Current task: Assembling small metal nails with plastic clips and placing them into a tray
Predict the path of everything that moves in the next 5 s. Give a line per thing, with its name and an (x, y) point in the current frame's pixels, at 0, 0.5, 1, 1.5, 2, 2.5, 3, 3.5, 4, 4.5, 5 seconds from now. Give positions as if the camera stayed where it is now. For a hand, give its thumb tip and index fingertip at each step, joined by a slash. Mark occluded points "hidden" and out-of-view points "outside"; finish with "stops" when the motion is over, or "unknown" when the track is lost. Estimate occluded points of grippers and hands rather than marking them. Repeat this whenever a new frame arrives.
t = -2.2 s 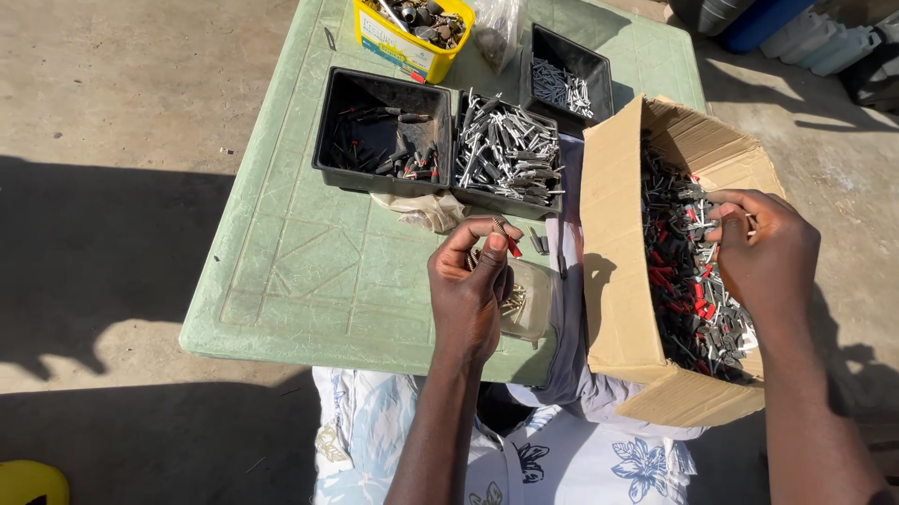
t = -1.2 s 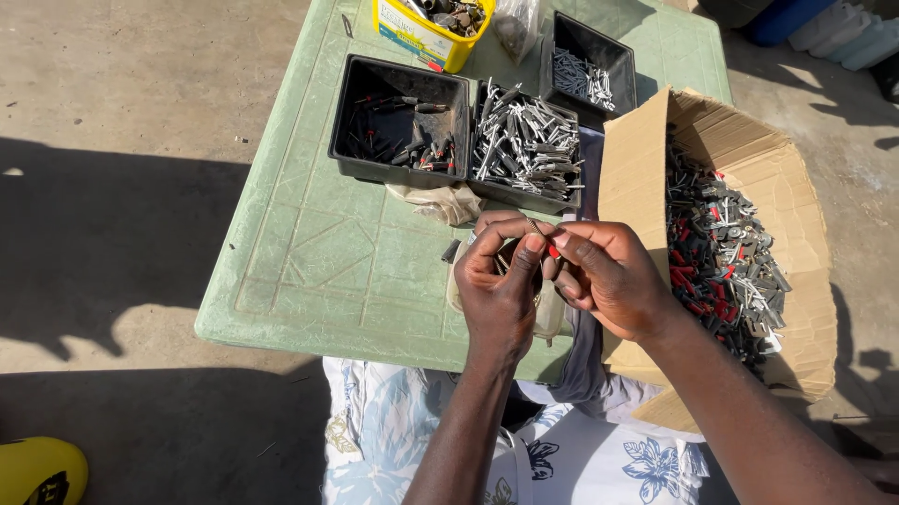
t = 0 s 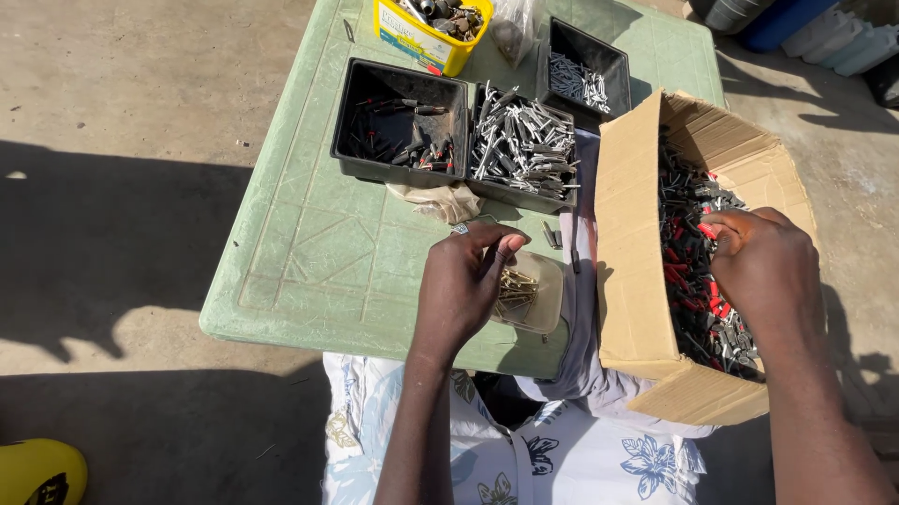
black plastic cap: hidden hidden (503, 252) (531, 235) (547, 259) (567, 269) (595, 263) (596, 264) (594, 265) (595, 267) (592, 261)
small metal pin: hidden hidden hidden hidden (512, 238) (520, 233) (520, 227) (529, 231) (517, 226) stops
left hand: (518, 236)/(522, 249) (444, 213)/(492, 191) (449, 218)/(505, 191) (522, 224)/(519, 233) (518, 231)/(525, 235) (517, 227)/(525, 230) (527, 225)/(526, 226) (531, 231)/(532, 232) (524, 233)/(532, 230) (518, 228)/(527, 228) (522, 225)/(527, 225)
right hand: (735, 241)/(704, 219) (631, 224)/(616, 216) (511, 258)/(511, 250) (535, 241)/(533, 235) (552, 241)/(537, 248) (571, 228)/(542, 246) (536, 246)/(539, 236) (544, 245)/(557, 240) (542, 239)/(536, 233) (538, 245)/(538, 236) (537, 247)/(535, 237)

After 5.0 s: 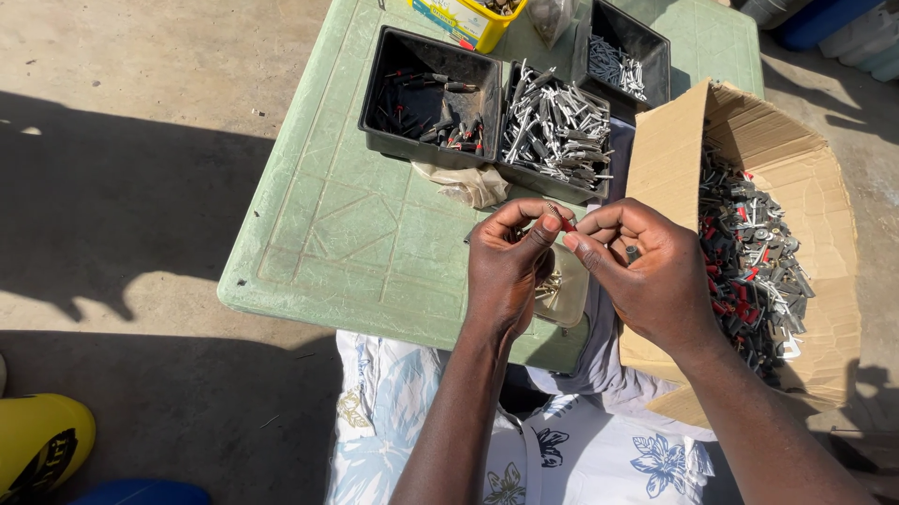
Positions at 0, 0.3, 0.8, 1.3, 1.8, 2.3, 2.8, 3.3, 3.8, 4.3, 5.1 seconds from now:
bunch of black-sleeved pins: hidden hidden hidden hidden hidden hidden hidden (526, 248) (556, 272) (505, 246) (531, 256)
black plastic cap: (632, 252) (622, 247) hidden hidden hidden (621, 260) (621, 271) hidden hidden hidden hidden
red plastic sleeve: (567, 226) (564, 228) (573, 236) (570, 241) (571, 241) (590, 238) (575, 265) (801, 218) hidden hidden hidden
small metal pin: (556, 212) (551, 208) hidden hidden hidden (571, 218) (571, 218) (524, 211) (588, 236) hidden hidden
left hand: (560, 210)/(564, 211) (557, 213)/(560, 216) (566, 208)/(572, 217) (569, 213)/(566, 226) (570, 215)/(565, 228) (573, 212)/(582, 218) (569, 216)/(572, 219) (514, 195)/(520, 211) (587, 223)/(590, 225) (494, 192)/(518, 158) (524, 207)/(546, 158)
right hand: (575, 234)/(573, 224) (567, 230)/(563, 233) (582, 221)/(577, 252) (577, 232)/(571, 253) (580, 229)/(573, 255) (594, 225)/(585, 239) (602, 241)/(570, 251) (811, 189)/(793, 209) (608, 253)/(604, 234) (577, 246)/(572, 243) (556, 244)/(549, 222)

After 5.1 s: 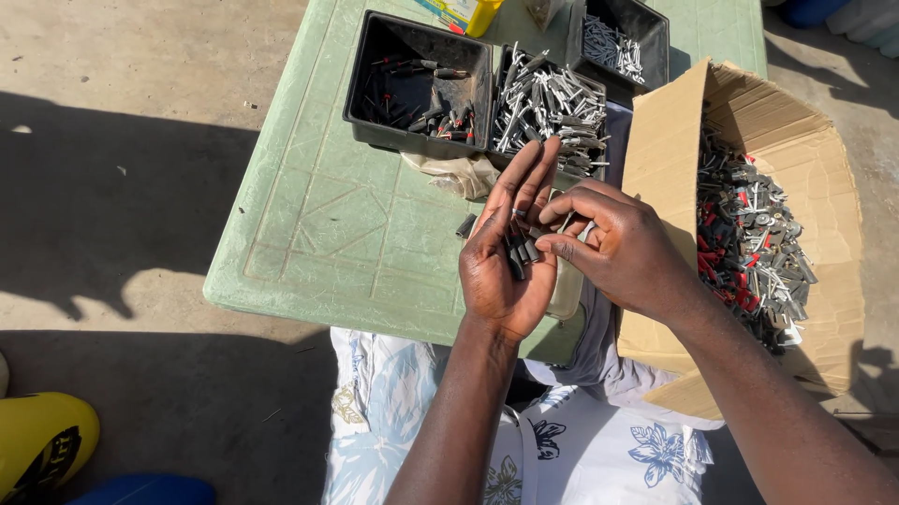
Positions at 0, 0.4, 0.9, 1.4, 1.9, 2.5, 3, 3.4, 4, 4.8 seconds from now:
bunch of black-sleeved pins: (520, 248) (520, 238) (519, 226) (517, 226) (520, 229) hidden hidden hidden hidden hidden
black plastic cap: (541, 236) (566, 203) (572, 207) (567, 213) (580, 230) (581, 239) (567, 217) (569, 232) hidden hidden
red plastic sleeve: hidden hidden hidden hidden (571, 217) (572, 225) (551, 214) (564, 221) (572, 217) (599, 291)
small metal pin: hidden (555, 191) (557, 197) hidden hidden (558, 215) (543, 199) (548, 201) (556, 204) (535, 206)
left hand: (511, 198)/(534, 146) (536, 193)/(545, 177) (568, 201)/(562, 197) (562, 210)/(555, 215) (562, 204)/(561, 202) (558, 209)/(567, 212) (537, 198)/(547, 201) (559, 205)/(561, 208) (564, 208)/(566, 207) (615, 272)/(619, 268)
right hand: (546, 236)/(539, 212) (576, 206)/(567, 193) (567, 219)/(564, 206) (570, 213)/(557, 229) (579, 205)/(564, 223) (585, 217)/(574, 247) (602, 201)/(570, 206) (570, 212)/(563, 227) (575, 204)/(558, 216) (599, 282)/(597, 291)

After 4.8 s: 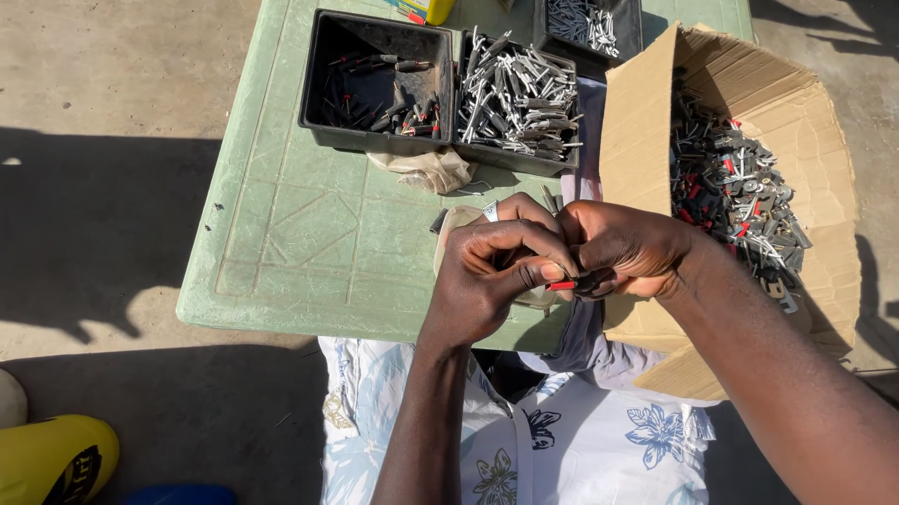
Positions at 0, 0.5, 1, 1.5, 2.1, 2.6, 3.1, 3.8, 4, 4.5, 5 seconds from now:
bunch of black-sleeved pins: hidden (458, 245) (453, 243) (448, 242) (469, 250) hidden hidden hidden hidden hidden (461, 223)
red plastic sleeve: (562, 285) (666, 155) hidden hidden hidden hidden hidden hidden hidden hidden hidden
small metal pin: (483, 204) (461, 209) (510, 193) hidden hidden hidden hidden hidden hidden hidden hidden
black plastic cap: hidden hidden hidden hidden (508, 201) (513, 208) (519, 210) (518, 218) (514, 222) (514, 227) (550, 199)
left hand: (567, 267)/(572, 262) (448, 194)/(460, 206) (507, 193)/(516, 203) (419, 183)/(459, 153) (453, 187)/(484, 169) (500, 190)/(504, 191) (507, 196)/(509, 199) (515, 205)/(509, 195) (515, 207)/(508, 201) (517, 206)/(511, 203) (504, 195)/(504, 183)
right hand: (565, 274)/(568, 282) (673, 155)/(655, 170) (752, 185)/(726, 193) (533, 224)/(539, 230) (512, 213)/(510, 193) (518, 210)/(512, 214) (524, 206)/(516, 233) (525, 207)/(518, 233) (520, 211)/(511, 236) (523, 213)/(520, 244) (552, 201)/(555, 228)

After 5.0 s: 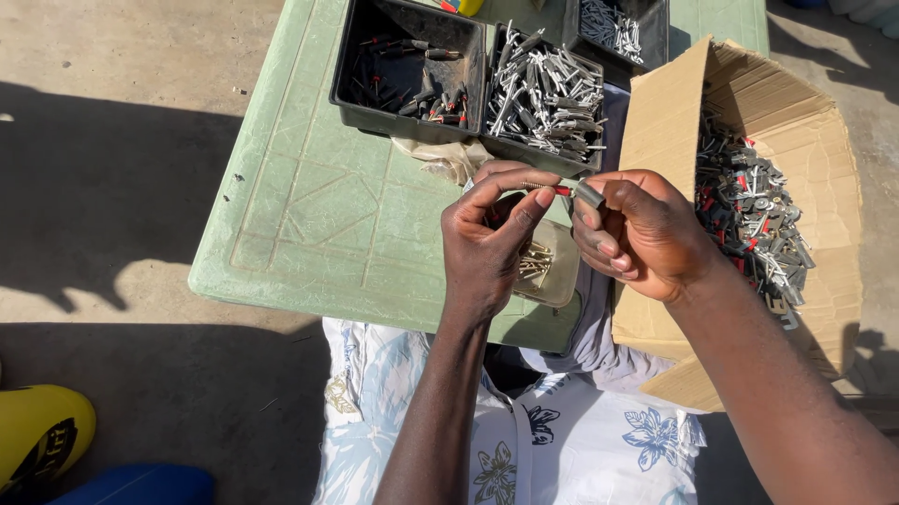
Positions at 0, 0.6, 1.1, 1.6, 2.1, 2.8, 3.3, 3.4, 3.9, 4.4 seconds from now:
black plastic cap: (589, 195) (580, 225) (614, 208) (604, 216) (600, 217) hidden hidden hidden hidden hidden
red plastic sleeve: (563, 191) (559, 206) (557, 204) (543, 218) (553, 213) (560, 208) (567, 211) (585, 201) hidden hidden
small metal pin: (538, 185) (540, 189) (543, 187) (537, 186) (542, 182) (545, 183) (529, 198) (525, 191) (525, 168) hidden
left hand: (549, 186)/(549, 174) (545, 191)/(550, 190) (548, 192)/(547, 192) (541, 193)/(538, 201) (546, 187)/(546, 193) (542, 186)/(549, 187) (520, 187)/(532, 195) (515, 177)/(525, 186) (519, 177)/(534, 180) (529, 175)/(544, 179)
right hand: (590, 196)/(591, 224) (570, 195)/(553, 220) (557, 215)/(561, 214) (551, 198)/(546, 219) (555, 194)/(555, 220) (566, 191)/(556, 219) (571, 207)/(562, 218) (587, 197)/(564, 193) (760, 200)/(756, 203) (752, 161)/(736, 165)

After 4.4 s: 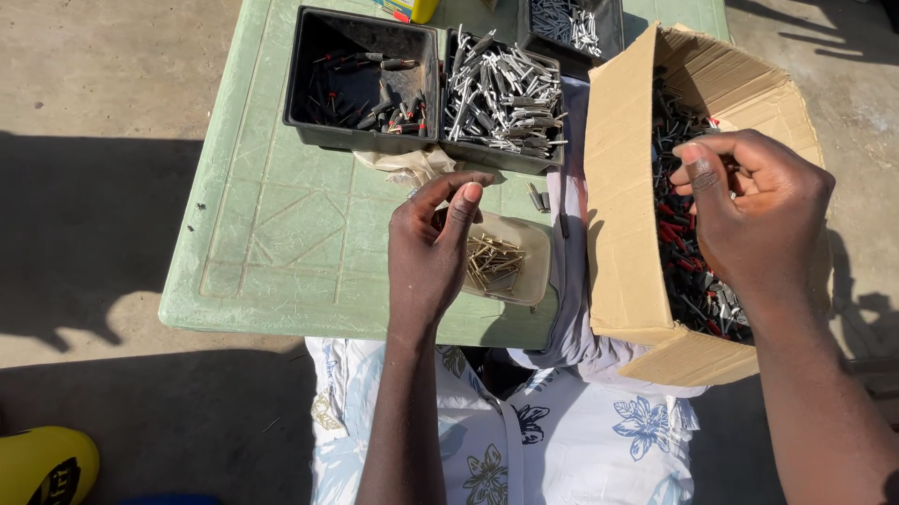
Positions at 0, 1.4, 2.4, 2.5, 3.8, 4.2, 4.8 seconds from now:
black plastic cap: hidden (507, 206) (535, 211) (549, 211) hidden (570, 257) (711, 155)
red plastic sleeve: hidden hidden (473, 204) (489, 211) (513, 204) (523, 216) (696, 105)
small metal pin: hidden hidden (490, 216) (503, 223) (527, 214) (503, 218) (458, 225)
left hand: (475, 182)/(494, 184) (496, 191)/(492, 198) (454, 182)/(460, 193) (474, 187)/(479, 195) (500, 191)/(504, 193) (507, 194)/(518, 195) (444, 193)/(454, 209)
right hand: (695, 148)/(681, 153) (513, 210)/(513, 213) (525, 199)/(512, 204) (533, 186)/(520, 202) (520, 194)/(520, 216) (529, 207)/(509, 222) (698, 113)/(668, 87)

